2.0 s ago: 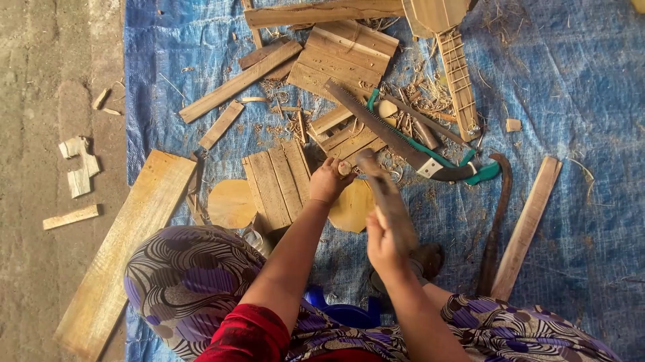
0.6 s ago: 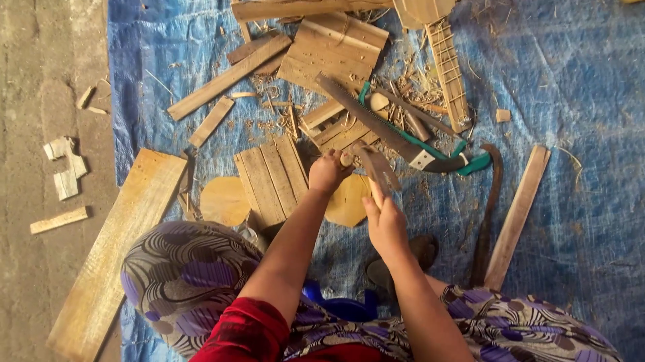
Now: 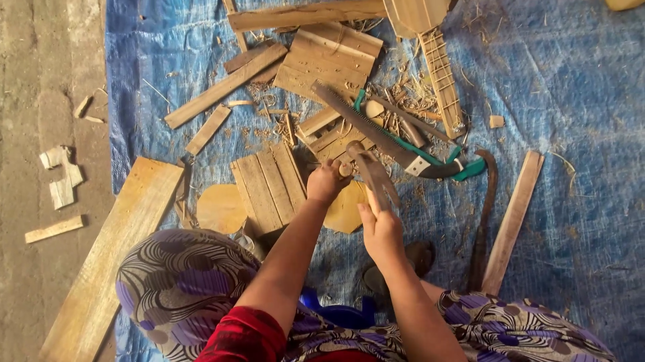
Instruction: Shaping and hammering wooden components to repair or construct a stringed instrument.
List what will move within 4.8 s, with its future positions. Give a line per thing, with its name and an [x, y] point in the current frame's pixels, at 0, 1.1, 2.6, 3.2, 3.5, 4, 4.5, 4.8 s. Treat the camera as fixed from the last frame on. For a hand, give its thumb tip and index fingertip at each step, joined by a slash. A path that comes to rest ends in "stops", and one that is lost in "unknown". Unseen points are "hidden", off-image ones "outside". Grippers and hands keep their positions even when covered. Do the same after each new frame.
claw hammer with wooden handle: [375, 196] [391, 209] [378, 193] [382, 194] [381, 202] [399, 218] [394, 198] [403, 199]
wooden-handled chisel: [344, 171] [315, 163] [343, 170] [346, 171] [346, 172] [346, 170] [339, 169] [318, 161]
left hand: [352, 179]/[337, 167] [331, 167]/[319, 167] [353, 179]/[336, 167] [352, 181]/[338, 172] [354, 180]/[339, 171] [352, 179]/[340, 171] [350, 177]/[336, 166] [332, 167]/[323, 167]
right hand: [362, 207]/[371, 198] [383, 215]/[380, 224] [372, 196]/[366, 216] [379, 203]/[368, 230] [372, 198]/[362, 164] [387, 222]/[371, 212] [395, 206]/[380, 226] [406, 207]/[389, 221]

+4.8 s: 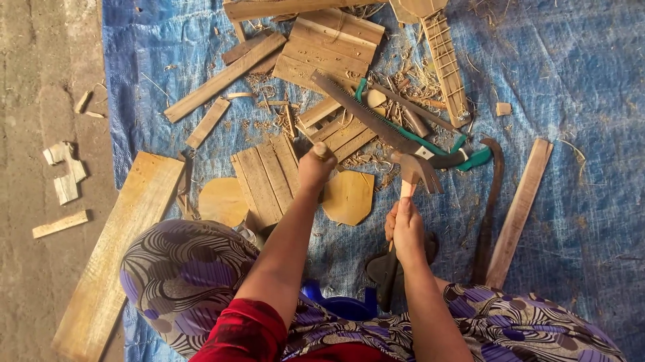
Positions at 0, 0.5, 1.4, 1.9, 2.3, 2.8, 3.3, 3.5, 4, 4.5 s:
claw hammer with wooden handle: [407, 191] [404, 191] [400, 198] [367, 195] [363, 194] [360, 196] [373, 193] [402, 193] [382, 198] [364, 214]
wooden-handled chisel: [321, 154] [315, 155] [336, 167] [341, 171] [341, 171] [343, 171] [346, 169] [327, 159] [333, 165] [307, 162]
left hand: [335, 160]/[326, 160] [328, 161]/[320, 161] [348, 174]/[334, 165] [351, 179]/[335, 168] [352, 180]/[336, 169] [351, 176]/[338, 168] [353, 179]/[337, 166] [337, 164]/[324, 162] [344, 170]/[329, 164] [319, 165]/[307, 164]
right hand: [410, 199]/[394, 214] [407, 200]/[391, 214] [402, 208]/[384, 219] [367, 205]/[363, 215] [363, 206]/[361, 217] [363, 206]/[360, 218] [374, 205]/[366, 222] [403, 200]/[386, 217] [382, 201]/[373, 218] [365, 217]/[358, 232]

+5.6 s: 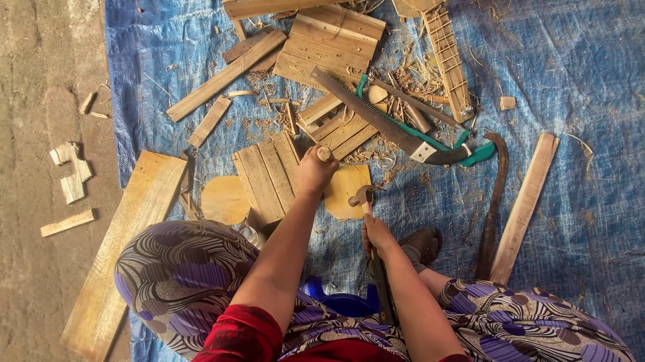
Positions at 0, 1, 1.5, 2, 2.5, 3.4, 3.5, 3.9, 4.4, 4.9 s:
claw hammer with wooden handle: [368, 210] [367, 211] [367, 211] [368, 209] [363, 193] [393, 207] [393, 221] [382, 187] [354, 188] [405, 190]
wooden-handled chisel: [324, 157] [325, 157] [329, 158] [333, 160] [338, 162] [340, 163] [340, 162] [336, 160] [333, 160] [340, 161]
left hand: [334, 162]/[326, 155] [336, 162]/[328, 152] [339, 164]/[331, 154] [342, 168]/[333, 156] [348, 170]/[336, 157] [350, 169]/[336, 159] [350, 169]/[336, 159] [344, 167]/[331, 156] [339, 167]/[330, 159] [354, 169]/[339, 161]
right hand: [369, 214]/[362, 228] [368, 215]/[362, 229] [368, 215]/[362, 229] [368, 214]/[363, 230] [359, 203]/[360, 213] [369, 214]/[372, 210] [373, 212]/[373, 206] [378, 197]/[374, 204] [350, 201]/[358, 204] [396, 201]/[384, 208]

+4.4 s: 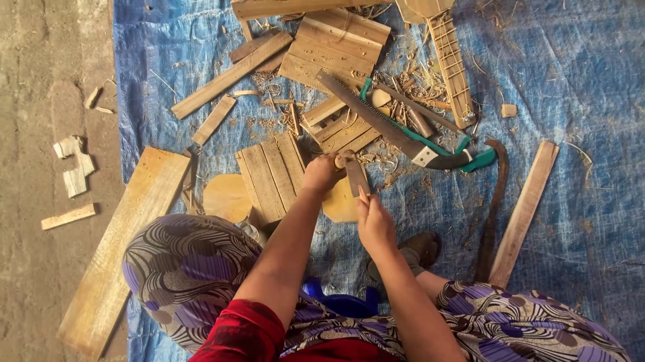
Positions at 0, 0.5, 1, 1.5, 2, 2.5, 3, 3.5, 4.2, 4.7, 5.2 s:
claw hammer with wooden handle: [361, 189] [414, 192] [428, 195] [425, 204] [385, 194] [386, 195] [385, 202] [387, 212] [387, 212] [385, 210] [394, 196]
wooden-handled chisel: [340, 162] [347, 163] [349, 165] [352, 169] [359, 167] [355, 168] [341, 161] [329, 158] [350, 161] [347, 158] [358, 166]
flat yellowish octagonal wood piece: [343, 197] [343, 197] [343, 197] [343, 197] [343, 197] [343, 197] [369, 197] stops
left hand: [346, 169]/[337, 161] [360, 171]/[346, 163] [360, 174]/[349, 162] [361, 178]/[352, 164] [364, 177]/[354, 165] [361, 178]/[350, 169] [354, 171]/[343, 171] [337, 162]/[332, 158] [363, 168]/[345, 162] [361, 166]/[342, 160] [365, 176]/[351, 162]
right hand: [357, 202]/[365, 206] [405, 202]/[392, 208] [423, 204]/[409, 217] [417, 215]/[403, 222] [377, 210]/[382, 207] [380, 208]/[382, 218] [387, 206]/[378, 220] [388, 215]/[389, 223] [387, 214]/[387, 223] [386, 214]/[386, 221] [395, 202]/[385, 217]

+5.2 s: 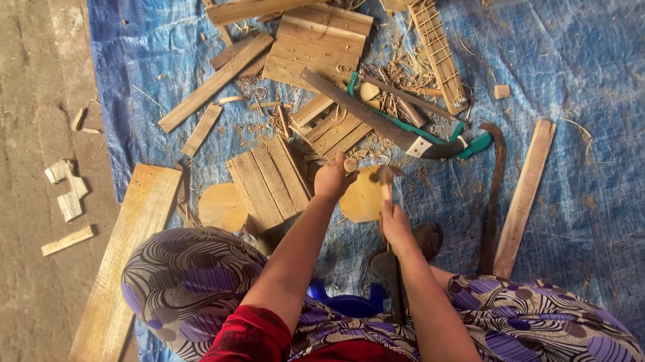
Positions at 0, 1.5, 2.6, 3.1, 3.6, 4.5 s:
claw hammer with wooden handle: [387, 193] [376, 192] [359, 188] [367, 190] [380, 191] [398, 196]
wooden-handled chisel: [350, 166] [352, 167] hidden hidden hidden [376, 162]
right hand: [388, 200]/[379, 215] [372, 209]/[377, 207] [357, 200]/[361, 206] [366, 205]/[373, 208] [377, 207]/[376, 206] [392, 205]/[393, 221]

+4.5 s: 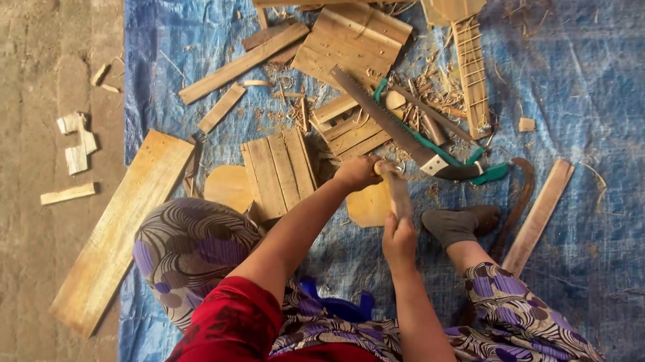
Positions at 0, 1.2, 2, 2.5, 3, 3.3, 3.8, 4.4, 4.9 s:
claw hammer with wooden handle: [399, 203] [427, 221] [390, 222] [394, 226] [392, 221] [413, 200] [387, 195] [391, 200] [388, 202]
wooden-handled chisel: [379, 168] [371, 172] [380, 188] [373, 198] [370, 173] [359, 167] [360, 171] stops
left hand: [380, 181]/[376, 168] [374, 184]/[369, 171] [376, 194]/[374, 182] [390, 206]/[385, 201] [370, 183]/[366, 172] [366, 177]/[358, 163] [363, 183]/[356, 170] stops
right hand: [393, 211]/[391, 226] [409, 221]/[399, 231] [390, 226]/[388, 237] [394, 227]/[389, 245] [396, 223]/[389, 243] [411, 207]/[397, 229] [387, 205]/[380, 219] [386, 210]/[387, 201] [380, 211]/[375, 225]

